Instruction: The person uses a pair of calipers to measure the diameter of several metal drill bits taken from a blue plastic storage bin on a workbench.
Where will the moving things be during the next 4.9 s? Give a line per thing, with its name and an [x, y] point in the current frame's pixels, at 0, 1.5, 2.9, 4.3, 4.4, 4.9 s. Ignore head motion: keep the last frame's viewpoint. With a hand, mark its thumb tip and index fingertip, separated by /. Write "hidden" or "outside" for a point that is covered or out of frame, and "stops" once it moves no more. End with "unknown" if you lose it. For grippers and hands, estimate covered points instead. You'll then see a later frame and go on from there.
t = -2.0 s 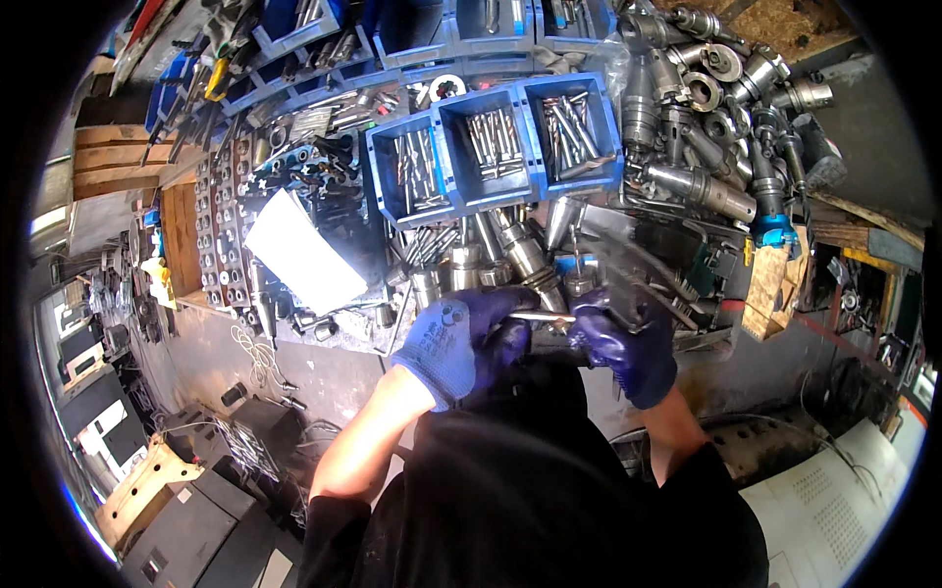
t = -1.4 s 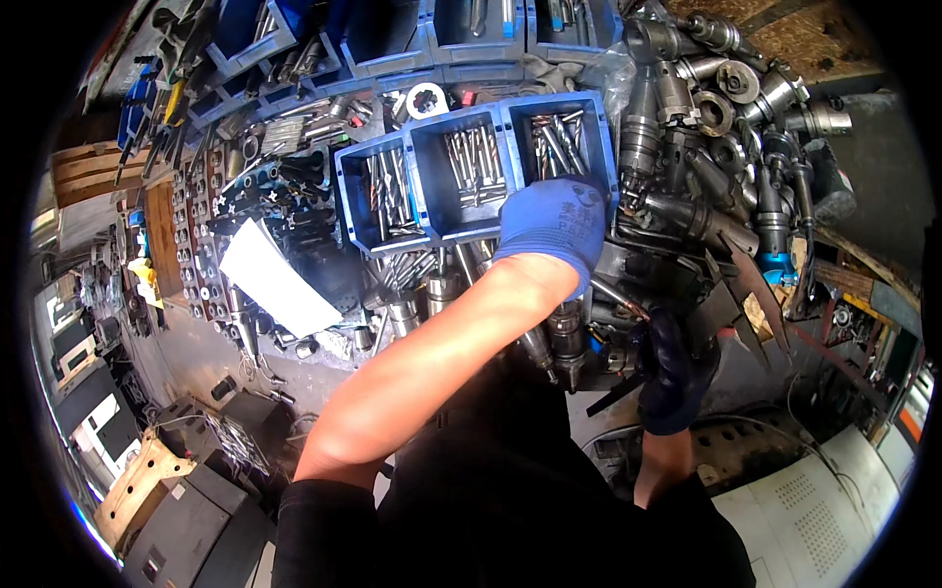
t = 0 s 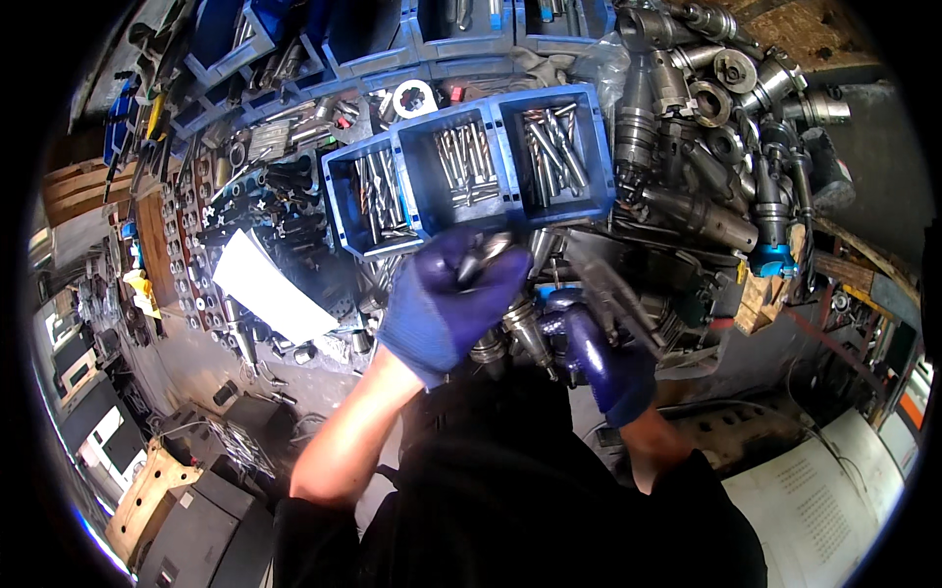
steel vernier calipers: [615, 297] [677, 283] [696, 279] [709, 261] stops
thick fluted steel bits: [483, 257] [538, 203] [557, 146] [572, 164] [573, 170] [570, 242]
left hand: [514, 254]/[512, 245] [498, 210]/[508, 192] [585, 166]/[554, 171] [591, 187]/[560, 175] [593, 189]/[567, 174] [597, 256]/[593, 233]
right hand: [569, 323]/[573, 295] [626, 301]/[616, 286] [641, 296]/[632, 281] [664, 279]/[647, 267] stops

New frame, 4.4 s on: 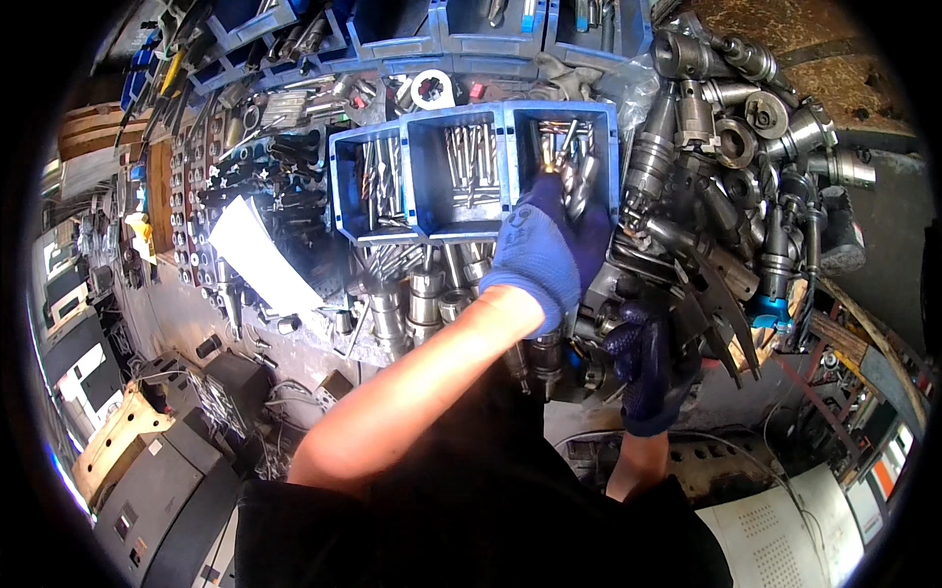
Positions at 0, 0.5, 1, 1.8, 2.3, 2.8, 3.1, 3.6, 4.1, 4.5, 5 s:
steel vernier calipers: [702, 304] [705, 307] [710, 308] [693, 304] [686, 288] [669, 291] [671, 293] [646, 294] [661, 280] [661, 289] [667, 283]
thick fluted steel bits: [580, 188] [564, 262] [566, 154] [582, 176] stops
narrow blue plastic bit case: hidden hidden hidden [400, 176] [400, 176] [400, 176] [397, 167] [411, 284] [496, 357] stops
left hand: [597, 212]/[573, 191] [589, 281]/[589, 256] [599, 188]/[575, 171] [473, 260]/[485, 228] [394, 245]/[383, 219] [431, 198]/[425, 196] [422, 195]/[427, 192] [447, 340]/[452, 308] [472, 372]/[492, 326] [472, 372]/[490, 327] [481, 367]/[485, 321]
right hand: [657, 313]/[639, 299] [658, 313]/[638, 299] [663, 314]/[644, 297] [649, 315]/[622, 302] [639, 313]/[618, 298] [623, 312]/[599, 305] [614, 308]/[591, 302] [598, 313]/[574, 293] [595, 313]/[569, 295] [604, 315]/[571, 299] [609, 316]/[574, 297]

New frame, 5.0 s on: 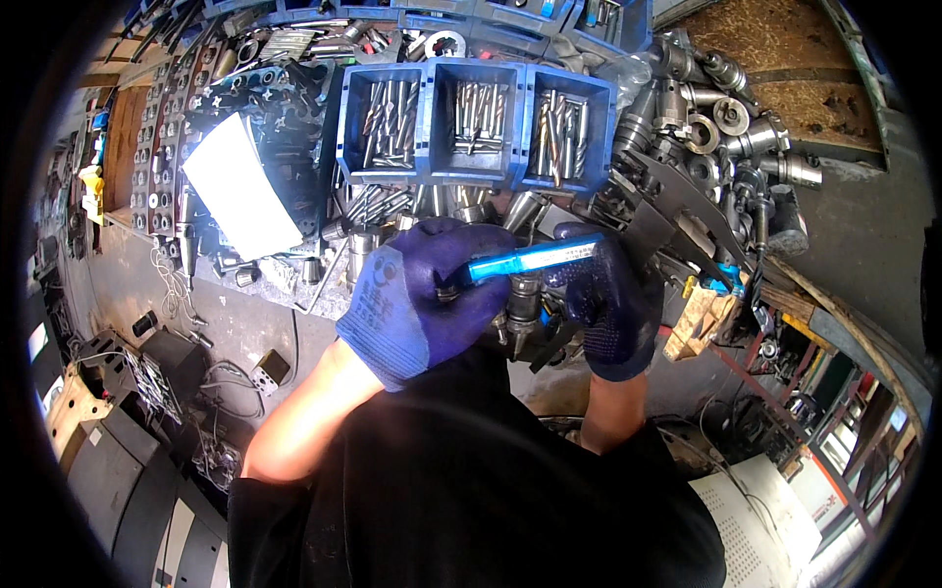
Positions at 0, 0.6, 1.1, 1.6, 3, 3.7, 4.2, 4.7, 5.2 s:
steel vernier calipers: [658, 220] [648, 214] [657, 215] [639, 214] [640, 213] [634, 213] [630, 211] stops
narrow blue plastic bit case: [536, 259] [540, 262] [481, 146] [496, 141] stops
left hand: [495, 285]/[505, 238] [485, 308]/[508, 282] [487, 205]/[482, 184] [407, 185]/[407, 163] [416, 158]/[404, 154] [408, 128]/[413, 136] [407, 147]/[402, 136] [429, 119]/[427, 131] [429, 90]/[440, 111]
right hand: [609, 246]/[573, 232] [600, 249]/[577, 232] [631, 228]/[586, 216] [603, 226]/[571, 219] [597, 237]/[566, 229] [585, 241]/[561, 231] [595, 233]/[559, 227] [581, 239]/[554, 229] [579, 243]/[553, 232]

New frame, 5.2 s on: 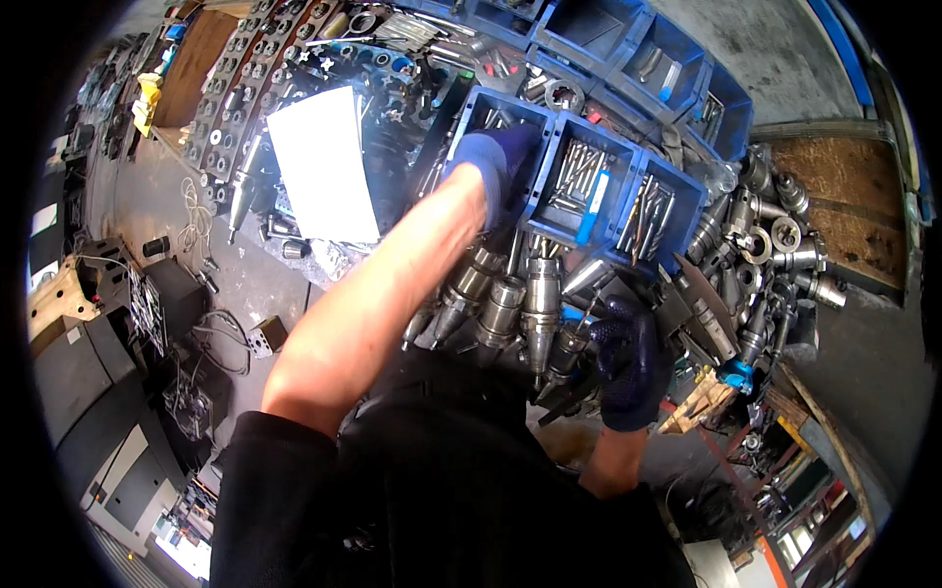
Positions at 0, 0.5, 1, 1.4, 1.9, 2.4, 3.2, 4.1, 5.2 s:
steel vernier calipers: [681, 304] [686, 303] [684, 301] [682, 301] [677, 304] [628, 310] [460, 351] [435, 357] [425, 391]
steel twist drill bit: hidden hidden hidden hidden hidden [489, 264] [392, 357] [351, 385] [370, 402]
left hand: [538, 133]/[537, 155] [585, 230]/[578, 218] [503, 196]/[499, 166] [524, 145]/[515, 131] [520, 178]/[505, 172] [480, 282]/[492, 253] [385, 375]/[403, 368] [332, 412]/[341, 383] [354, 413]/[368, 390]
right hand: [638, 322]/[616, 304] [642, 318]/[621, 302] [641, 314]/[616, 299] [641, 319]/[616, 302] [631, 322]/[610, 301] [574, 327]/[558, 303] [444, 377]/[452, 350] [456, 430]/[481, 387] [463, 451]/[489, 402]

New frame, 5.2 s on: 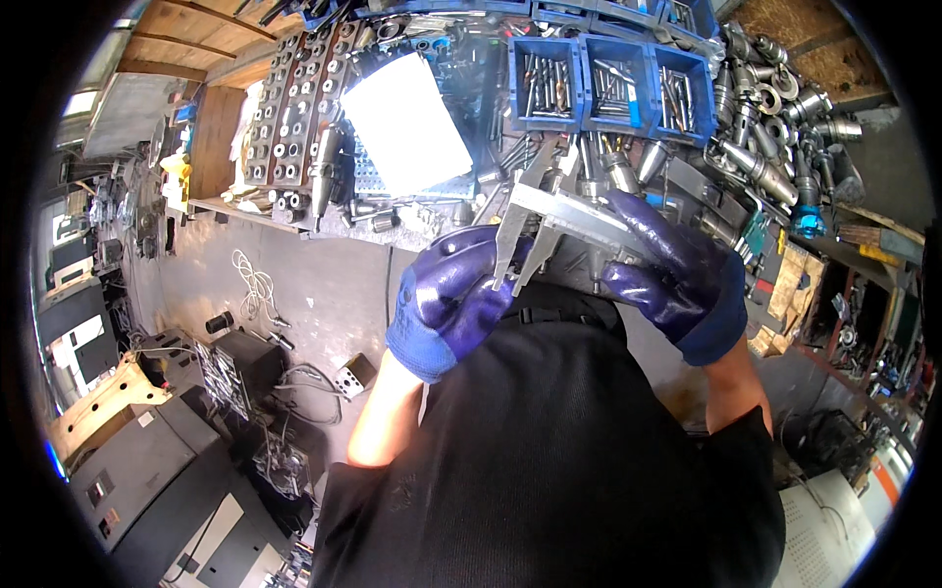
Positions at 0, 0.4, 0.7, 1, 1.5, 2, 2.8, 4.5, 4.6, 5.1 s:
steel vernier calipers: [567, 219] [593, 214] [613, 201] [652, 155] [697, 167] [664, 155] [673, 157] [640, 121] [630, 115] [617, 112]
steel twist drill bit: [508, 284] [526, 282] [546, 269] [568, 195] [615, 90] [609, 82] [609, 82] [609, 82] hidden hidden
steel drill bit: hidden hidden hidden hidden hidden hidden [574, 102] [574, 141] [573, 154] [563, 166]
left hand: [496, 288]/[509, 249] [520, 283]/[524, 256] [538, 271]/[544, 236] [569, 207]/[577, 189] [616, 117]/[599, 88] [539, 106]/[523, 85] [544, 60]/[549, 66] [580, 137]/[584, 121] [574, 151]/[577, 133] [569, 164]/[572, 138]
right hand: [619, 280]/[626, 202] [644, 268]/[646, 190] [658, 247]/[656, 180] [669, 216]/[685, 168] [692, 203]/[697, 180] [667, 190]/[672, 165] [677, 196]/[680, 168] [661, 176]/[668, 129] [659, 177]/[666, 122] [652, 165]/[657, 103]

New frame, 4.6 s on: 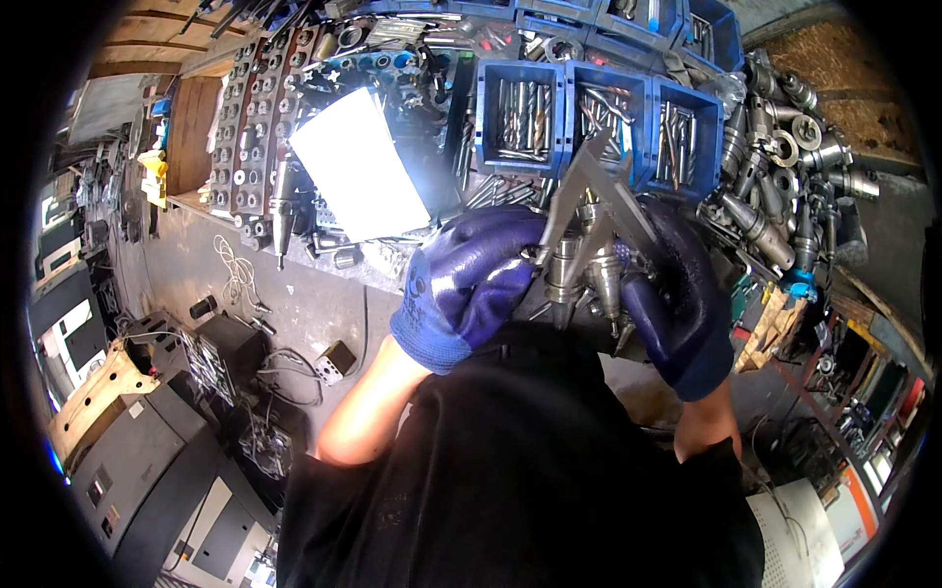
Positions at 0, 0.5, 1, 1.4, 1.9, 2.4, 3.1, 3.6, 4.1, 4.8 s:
steel vernier calipers: [612, 197] [592, 211] [598, 225] [595, 222] [695, 240] [676, 221] [664, 223] [671, 222] [663, 220] [640, 210]
steel drill bit: [531, 256] [515, 276] [506, 280] [505, 277] [595, 155] [601, 129] stops
left hand: [528, 270]/[539, 230] [516, 295]/[531, 240] [513, 288]/[528, 242] [513, 283]/[526, 240] [598, 172]/[596, 148] [523, 155]/[512, 138] [533, 141]/[513, 138] [524, 142]/[513, 131] [535, 124]/[527, 122] [540, 222]/[544, 209]
right hand: [631, 280]/[655, 211] [622, 282]/[646, 206] [637, 293]/[659, 215] [638, 289]/[661, 212] [689, 258]/[695, 230] [664, 258]/[676, 227] [654, 261]/[666, 230] [658, 264]/[670, 234] [654, 264]/[667, 227] [637, 272]/[657, 227]

